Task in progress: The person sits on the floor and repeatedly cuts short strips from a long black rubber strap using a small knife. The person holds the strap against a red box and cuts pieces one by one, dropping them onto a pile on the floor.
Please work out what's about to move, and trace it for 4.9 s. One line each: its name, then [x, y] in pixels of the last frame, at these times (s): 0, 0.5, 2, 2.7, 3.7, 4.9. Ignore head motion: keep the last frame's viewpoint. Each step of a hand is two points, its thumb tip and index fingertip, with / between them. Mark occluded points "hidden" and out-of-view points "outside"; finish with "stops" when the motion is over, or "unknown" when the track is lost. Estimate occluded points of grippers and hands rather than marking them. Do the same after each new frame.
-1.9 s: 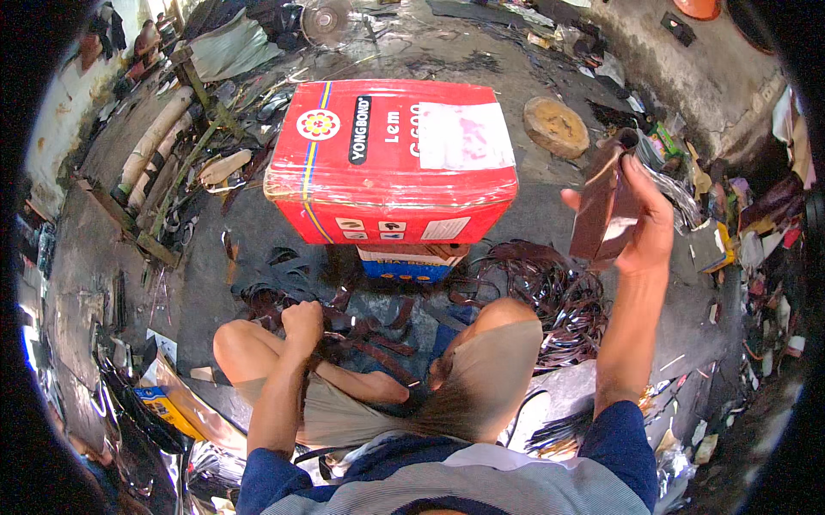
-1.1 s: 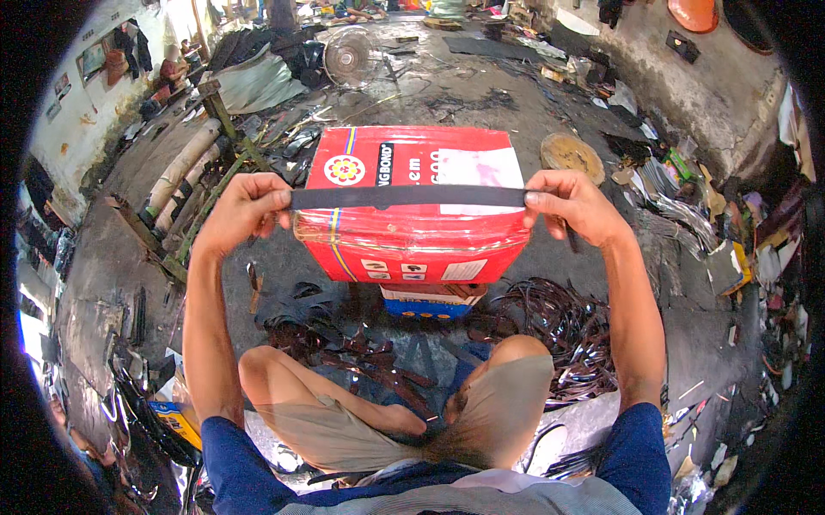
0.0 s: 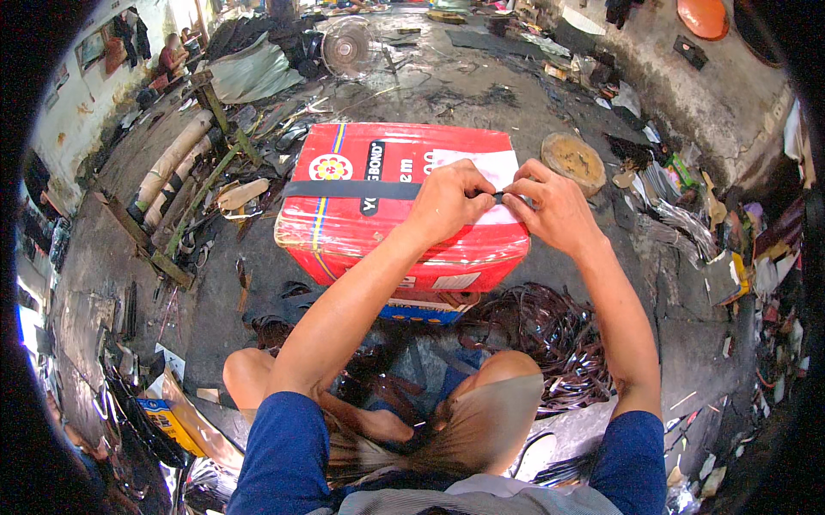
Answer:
black rubber strip: [387, 191] [389, 189] [400, 202] [510, 271] [543, 310] hidden
left hand: [489, 201]/[487, 191] [490, 201]/[486, 191] [510, 197]/[510, 195] [513, 200]/[513, 198] [452, 354]/[456, 332] [413, 311]/[412, 331]
right hand: [512, 202]/[517, 195] [513, 198]/[516, 193] [517, 176]/[516, 187] [507, 293]/[509, 299] [546, 326]/[549, 334] [446, 330]/[430, 277]

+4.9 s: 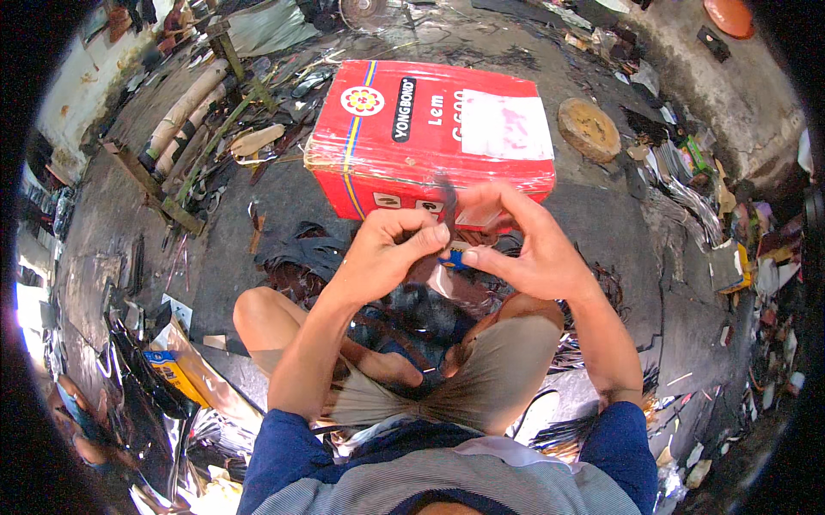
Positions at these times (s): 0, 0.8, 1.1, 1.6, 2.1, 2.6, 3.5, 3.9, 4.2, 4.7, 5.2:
black rubber strip: [447, 238] [454, 188] [440, 190] [445, 135] [429, 129] [428, 126] [436, 127] [433, 129] [430, 142] [525, 226] [530, 227]
left hand: [450, 228]/[445, 251] [352, 246]/[354, 241] [312, 245]/[318, 245] [378, 84]/[376, 61] [528, 145]/[524, 134] [524, 141]/[521, 135] [543, 140]/[539, 139] [538, 139]/[537, 139] [536, 141]/[537, 140] [540, 145]/[541, 142] [535, 150]/[546, 145]
right hand: [479, 252]/[468, 196] [551, 147]/[547, 145] [552, 130]/[553, 131] [532, 137]/[535, 120] [547, 145]/[549, 140] [546, 144]/[547, 138] [564, 140]/[555, 153] [548, 117]/[554, 125] [530, 177]/[527, 184] [520, 250]/[520, 254] [525, 260]/[530, 262]

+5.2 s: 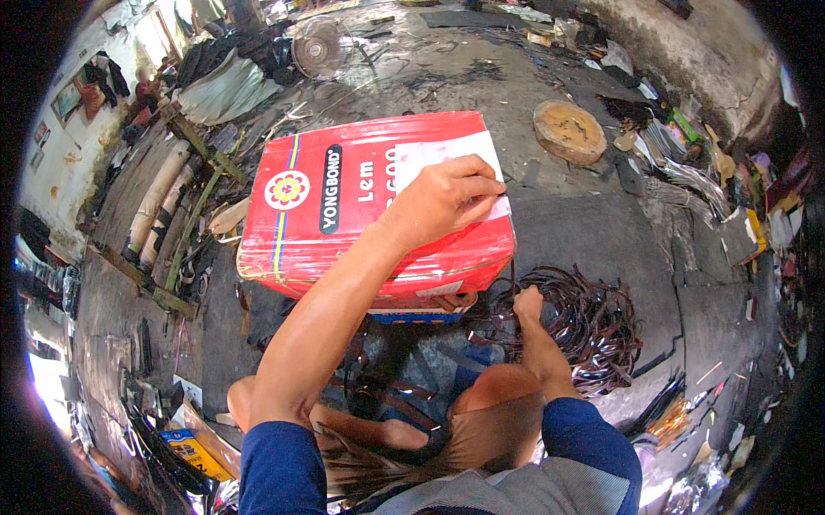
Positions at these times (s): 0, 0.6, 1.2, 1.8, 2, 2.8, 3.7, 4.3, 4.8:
black rubber strip: [513, 268] [539, 292] hidden hidden hidden hidden hidden hidden hidden
black rubber strip: hidden hidden [423, 366] [396, 318] [353, 241] [330, 210] [357, 197] [361, 204] [367, 202]
left hand: [488, 200]/[500, 191] [471, 214]/[480, 196] [422, 364]/[419, 362] [327, 316]/[323, 313] [251, 255]/[245, 261] [407, 185]/[403, 148] [468, 189]/[466, 181] [486, 183]/[482, 180] [494, 181]/[491, 180]
right hand: [521, 292]/[527, 292] [562, 306]/[569, 307] [565, 336]/[564, 335] [466, 317]/[476, 322] [473, 229]/[482, 238] [470, 188]/[474, 168] [494, 187]/[494, 174] [502, 168]/[507, 190] [506, 140]/[511, 161]

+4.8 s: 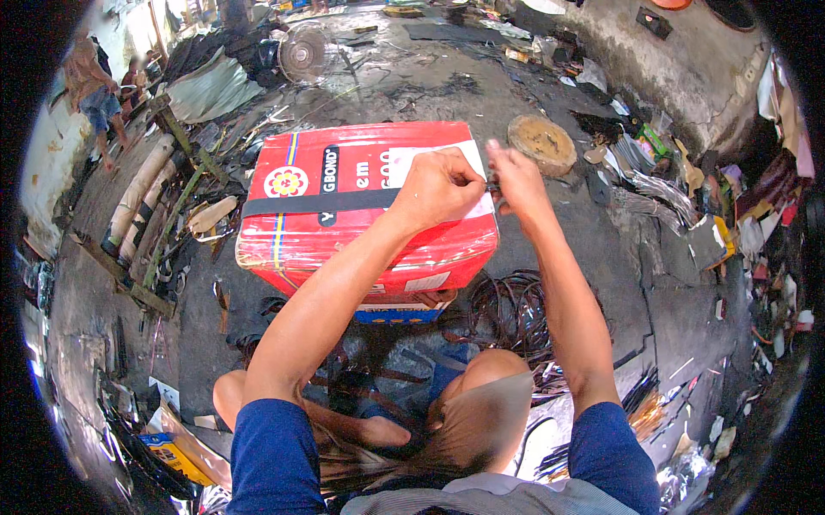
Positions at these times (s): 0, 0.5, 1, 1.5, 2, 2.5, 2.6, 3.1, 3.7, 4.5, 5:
black rubber strip: [361, 200] [371, 206] [495, 265] [496, 264] [522, 297] hidden hidden hidden hidden hidden hidden
black rubber strip: hidden hidden hidden hidden hidden hidden hidden [364, 286] [385, 316] [372, 204] [354, 198]
left hand: [480, 184]/[476, 184] [476, 186]/[475, 185] [478, 188]/[480, 186] [474, 197]/[484, 188] [468, 311]/[479, 294] [414, 383]/[415, 375] [422, 380]/[420, 373] [317, 289]/[316, 273] [399, 343]/[384, 230] [268, 174]/[259, 155] [462, 196]/[456, 183]
right hand: [491, 148]/[494, 169] [486, 218]/[488, 223] [494, 288]/[497, 291] [512, 298]/[519, 296] [535, 306]/[537, 314] [550, 325]/[550, 327] [545, 321]/[546, 316] [435, 333]/[429, 293] [409, 323]/[403, 299] [472, 190]/[470, 182] [478, 195]/[479, 184]

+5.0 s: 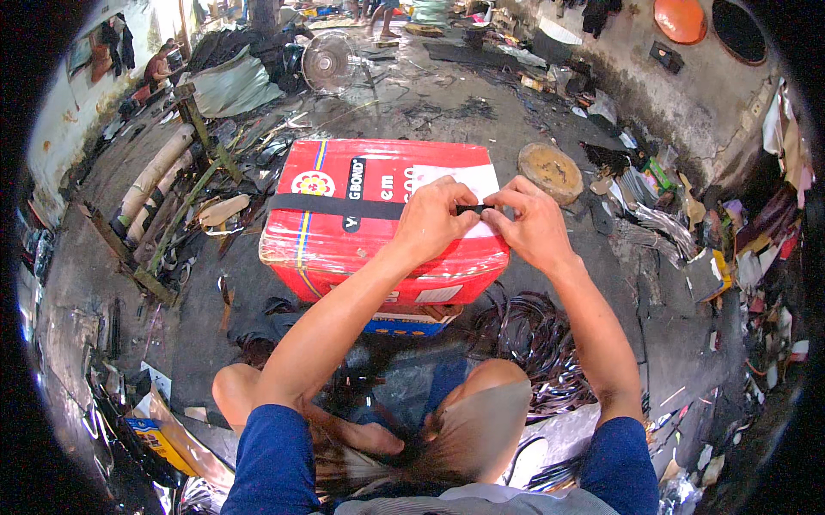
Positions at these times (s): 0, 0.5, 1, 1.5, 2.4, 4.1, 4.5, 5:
black rubber strip: [374, 209] [373, 206] [373, 204] [383, 207] [391, 218] hidden hidden hidden
black rubber strip: hidden hidden hidden hidden hidden hidden [485, 348] [380, 266]
left hand: [475, 215]/[470, 203] [473, 216]/[469, 208] [472, 208]/[470, 205] [494, 211]/[491, 209] [492, 213]/[493, 210] [381, 389]/[373, 374] [468, 370]/[474, 366] [391, 208]/[398, 177]
right hand: [491, 215]/[492, 205] [495, 218]/[495, 206] [491, 204]/[497, 201] [514, 204]/[508, 225] [492, 249]/[493, 256] [533, 359]/[533, 361] [499, 334]/[490, 302] [384, 363]/[358, 287]

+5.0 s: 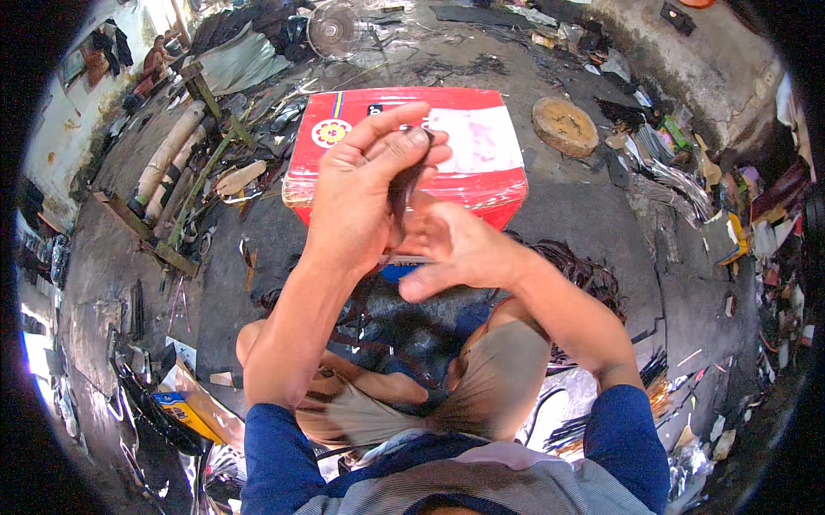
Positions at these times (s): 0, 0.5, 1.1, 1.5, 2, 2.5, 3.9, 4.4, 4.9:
black rubber strip: [404, 187] [384, 149] [381, 154] [392, 149] [390, 147] [391, 151] [404, 148] [406, 147] [406, 164]
left hand: [411, 130]/[417, 106] [207, 122]/[210, 108] [461, 143]/[460, 116] [486, 155]/[483, 144] [484, 153]/[481, 147] [490, 150]/[488, 148] [509, 150]/[509, 148] stops
right hand: [410, 283]/[382, 215] [511, 177]/[513, 183] [481, 152]/[488, 128] [505, 156]/[506, 147] [506, 153]/[507, 144] [507, 139]/[516, 145] [528, 152]/[526, 158] [517, 114]/[524, 128] [516, 189]/[514, 196]

